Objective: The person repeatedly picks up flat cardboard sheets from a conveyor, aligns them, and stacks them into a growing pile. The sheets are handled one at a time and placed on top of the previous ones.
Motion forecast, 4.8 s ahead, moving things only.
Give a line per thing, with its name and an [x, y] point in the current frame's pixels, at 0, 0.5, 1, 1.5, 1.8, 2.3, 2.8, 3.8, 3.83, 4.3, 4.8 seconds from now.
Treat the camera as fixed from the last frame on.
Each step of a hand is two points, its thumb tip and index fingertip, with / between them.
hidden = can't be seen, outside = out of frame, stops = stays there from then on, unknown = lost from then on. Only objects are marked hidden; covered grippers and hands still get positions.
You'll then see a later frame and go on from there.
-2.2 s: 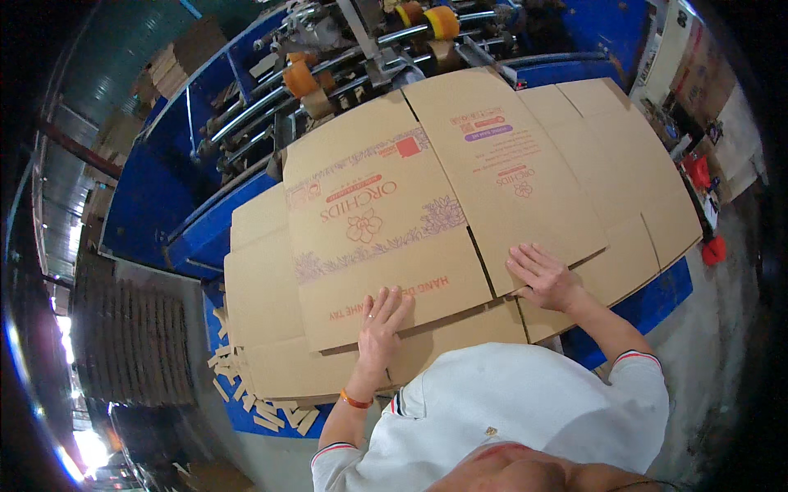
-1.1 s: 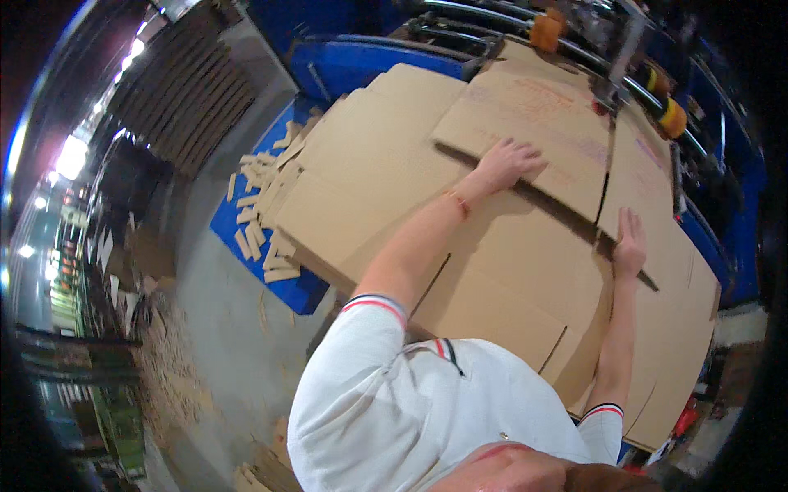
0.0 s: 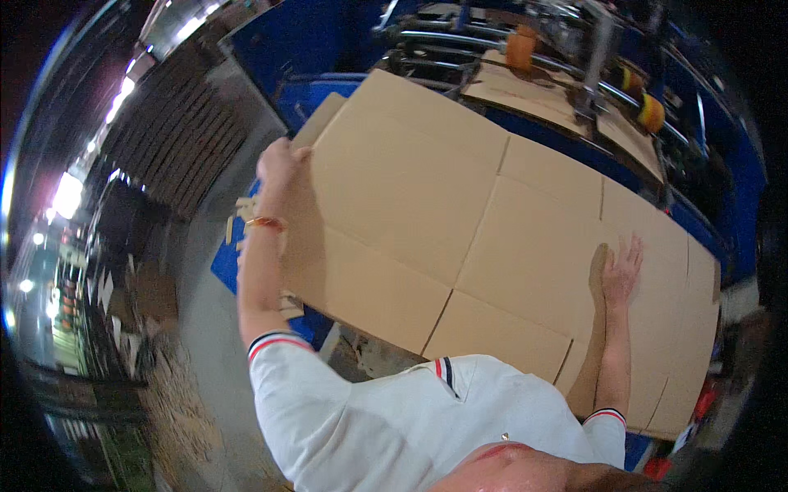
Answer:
printed cardboard box sheet: [505, 240] [517, 248] [524, 238] [556, 238] [559, 238] [542, 231] [561, 230] [566, 228] [569, 226] [551, 154] [536, 102]
left hand: [304, 153]/[285, 150] [298, 293]/[291, 253] [320, 216]/[315, 206] [431, 288]/[467, 275] [430, 294]/[472, 282] [425, 154]/[411, 174] [411, 154]/[395, 168] [449, 317]/[463, 269] [450, 315]/[465, 268] [501, 228]/[507, 191] [427, 151]/[412, 128]
right hand: [614, 253]/[623, 237] [639, 413]/[652, 419] [648, 435]/[651, 429] [593, 354]/[601, 335] [557, 354]/[566, 332] [671, 272]/[656, 270] [655, 254]/[646, 265] [554, 359]/[585, 317] [553, 360]/[584, 316] [596, 269]/[615, 232] [629, 218]/[646, 206]

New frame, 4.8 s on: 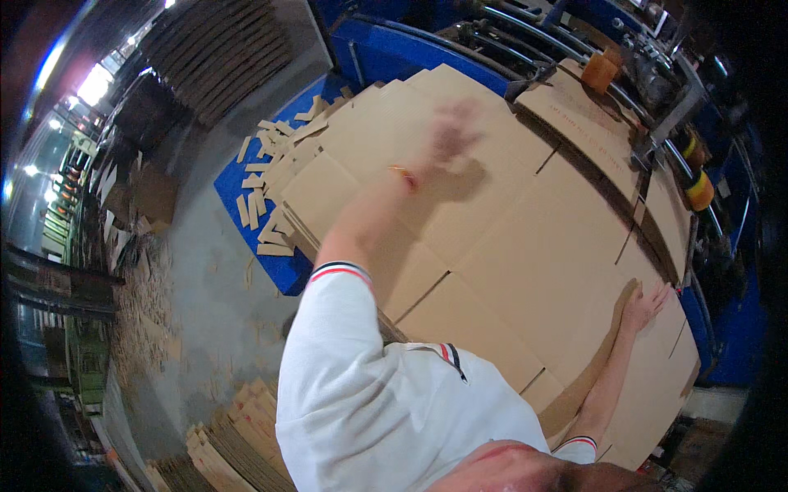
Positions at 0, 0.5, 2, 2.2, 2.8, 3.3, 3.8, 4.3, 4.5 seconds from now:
printed cardboard box sheet: [505, 246] [515, 238] [611, 299] [620, 303] [639, 268] [663, 178] stops
printed cardboard box sheet: hidden hidden [468, 346] [468, 346] [468, 346] [468, 346] [531, 264] [550, 274] [576, 290]
left hand: [481, 134]/[473, 105] [342, 121]/[321, 117] [389, 185]/[390, 173] [446, 265]/[480, 256] [493, 234]/[530, 235] [439, 148]/[441, 128] [355, 133]/[341, 130] [327, 89]/[319, 88] [278, 203]/[304, 157]
right hand: [644, 284]/[664, 281] [637, 299]/[652, 292] [601, 433]/[620, 432] [581, 408]/[599, 388] [568, 328]/[588, 312] [592, 329]/[610, 318] [597, 346]/[609, 336] [586, 365]/[600, 355] [572, 426]/[586, 426]

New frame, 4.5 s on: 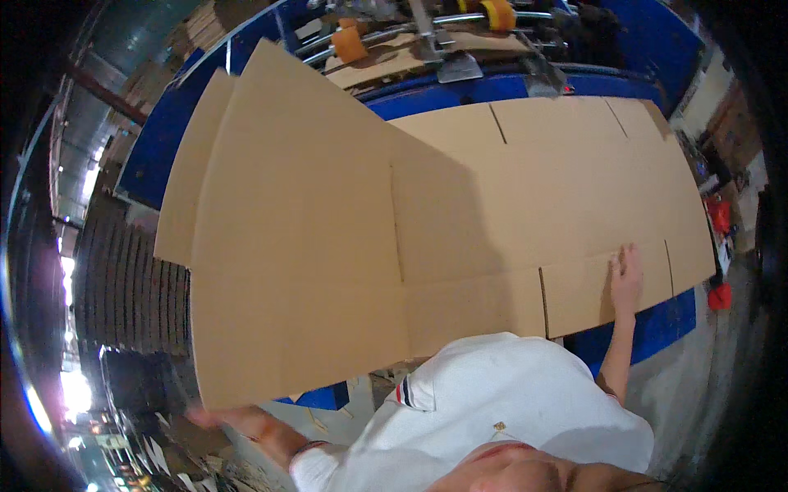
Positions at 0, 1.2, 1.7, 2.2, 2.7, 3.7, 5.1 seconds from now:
printed cardboard box sheet: [443, 215] [469, 179] [475, 185] [438, 122] [406, 70] [406, 70] hidden
printed cardboard box sheet: hidden [474, 315] [474, 315] [474, 315] [474, 315] [425, 226] [467, 188]
left hand: [235, 370]/[223, 332] [387, 297]/[402, 270] [396, 299]/[420, 268] [390, 205]/[410, 176] [312, 208]/[297, 198] [159, 345]/[179, 297] [386, 301]/[410, 271]
right hand: [617, 262]/[627, 248] [574, 261]/[579, 235] [543, 284]/[537, 253] [528, 175]/[512, 156] [525, 118]/[529, 100] [559, 202]/[560, 184] [545, 279]/[539, 257]

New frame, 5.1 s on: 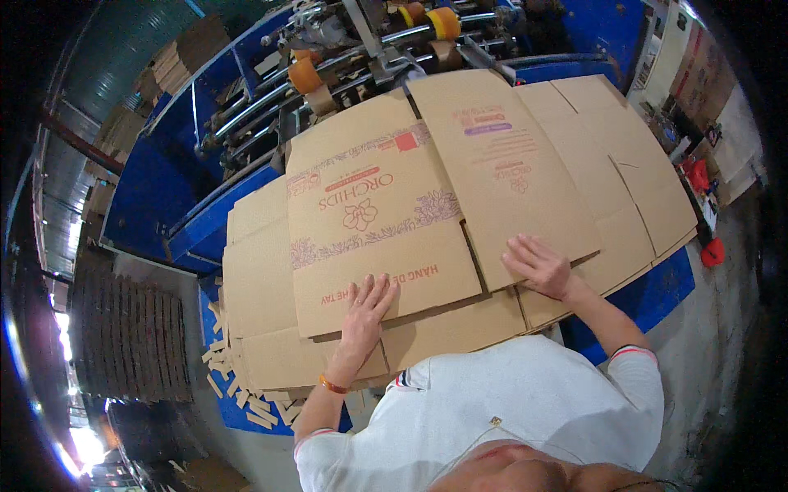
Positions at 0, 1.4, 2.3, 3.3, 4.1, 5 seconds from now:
printed cardboard box sheet: [437, 197] [433, 197] [432, 197] [397, 133] [364, 80] [364, 80]
printed cardboard box sheet: [456, 323] [456, 323] [456, 323] [456, 323] [389, 239] [395, 225]
left hand: [372, 316]/[390, 283] [283, 219]/[284, 238] [303, 224]/[289, 221] [380, 213]/[367, 186] [241, 303]/[233, 320] [272, 388]/[251, 367]
right hand: [524, 272]/[514, 251] [548, 119]/[547, 135] [514, 163]/[514, 149] [482, 167]/[477, 135] [515, 166]/[511, 152] [585, 225]/[592, 209]

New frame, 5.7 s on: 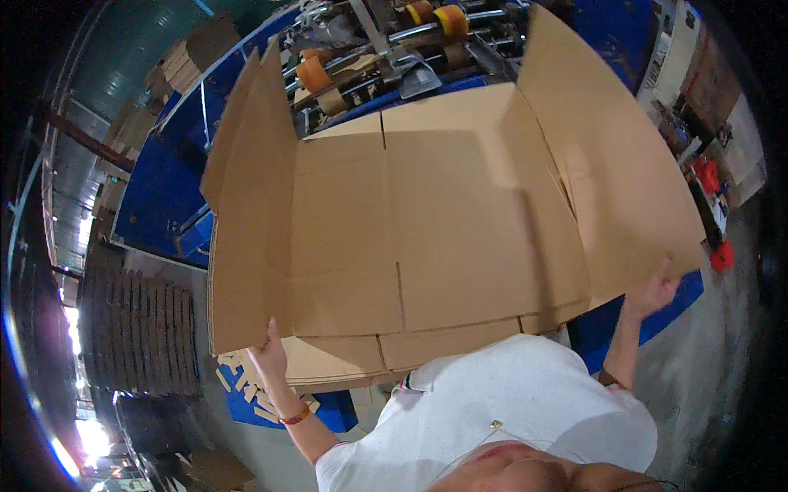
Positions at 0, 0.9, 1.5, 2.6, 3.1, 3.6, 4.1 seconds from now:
printed cardboard box sheet: [419, 221] [428, 150] [382, 84] [382, 84] [382, 84] hidden hidden
printed cardboard box sheet: [443, 344] [443, 344] [443, 344] [405, 248] [425, 237] [425, 238] [448, 201]
left hand: [271, 323]/[262, 316] [373, 277]/[392, 244] [336, 239]/[333, 216] [200, 326]/[197, 317] [265, 376]/[245, 363] [265, 339]/[254, 334] [394, 326]/[415, 298]
right hand: [660, 258]/[661, 247] [521, 237]/[502, 222] [508, 157]/[504, 137] [557, 209]/[556, 194] [681, 270]/[680, 267] [631, 278]/[641, 263] [526, 295]/[519, 270]

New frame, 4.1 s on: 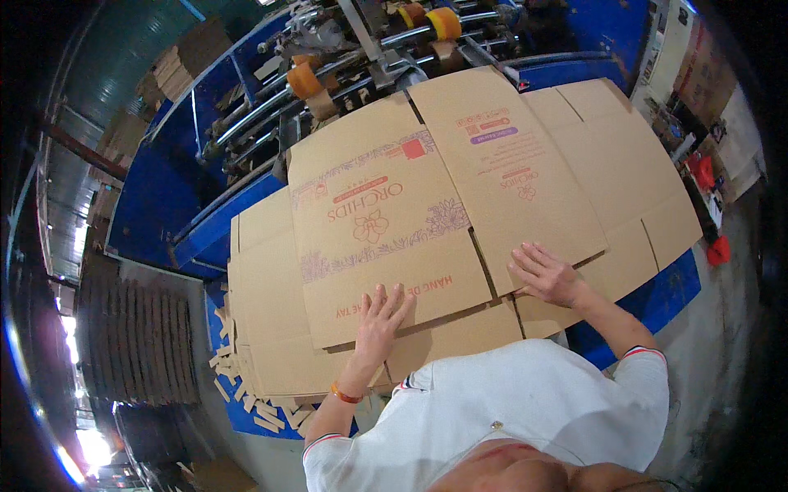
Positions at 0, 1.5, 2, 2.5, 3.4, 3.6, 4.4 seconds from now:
printed cardboard box sheet: [443, 197] [431, 177] [428, 181] [425, 180] [315, 131] stops
left hand: [391, 325]/[411, 295] [291, 225]/[295, 243] [294, 222]/[296, 235] [417, 315]/[407, 278] [248, 234]/[240, 247] [246, 230]/[243, 245] [248, 267]/[242, 277]
right hand: [525, 289]/[517, 265] [541, 118]/[547, 131] [510, 137]/[513, 131] [504, 280]/[498, 243] [492, 128]/[491, 111] [498, 124]/[497, 111] [502, 123]/[501, 116]

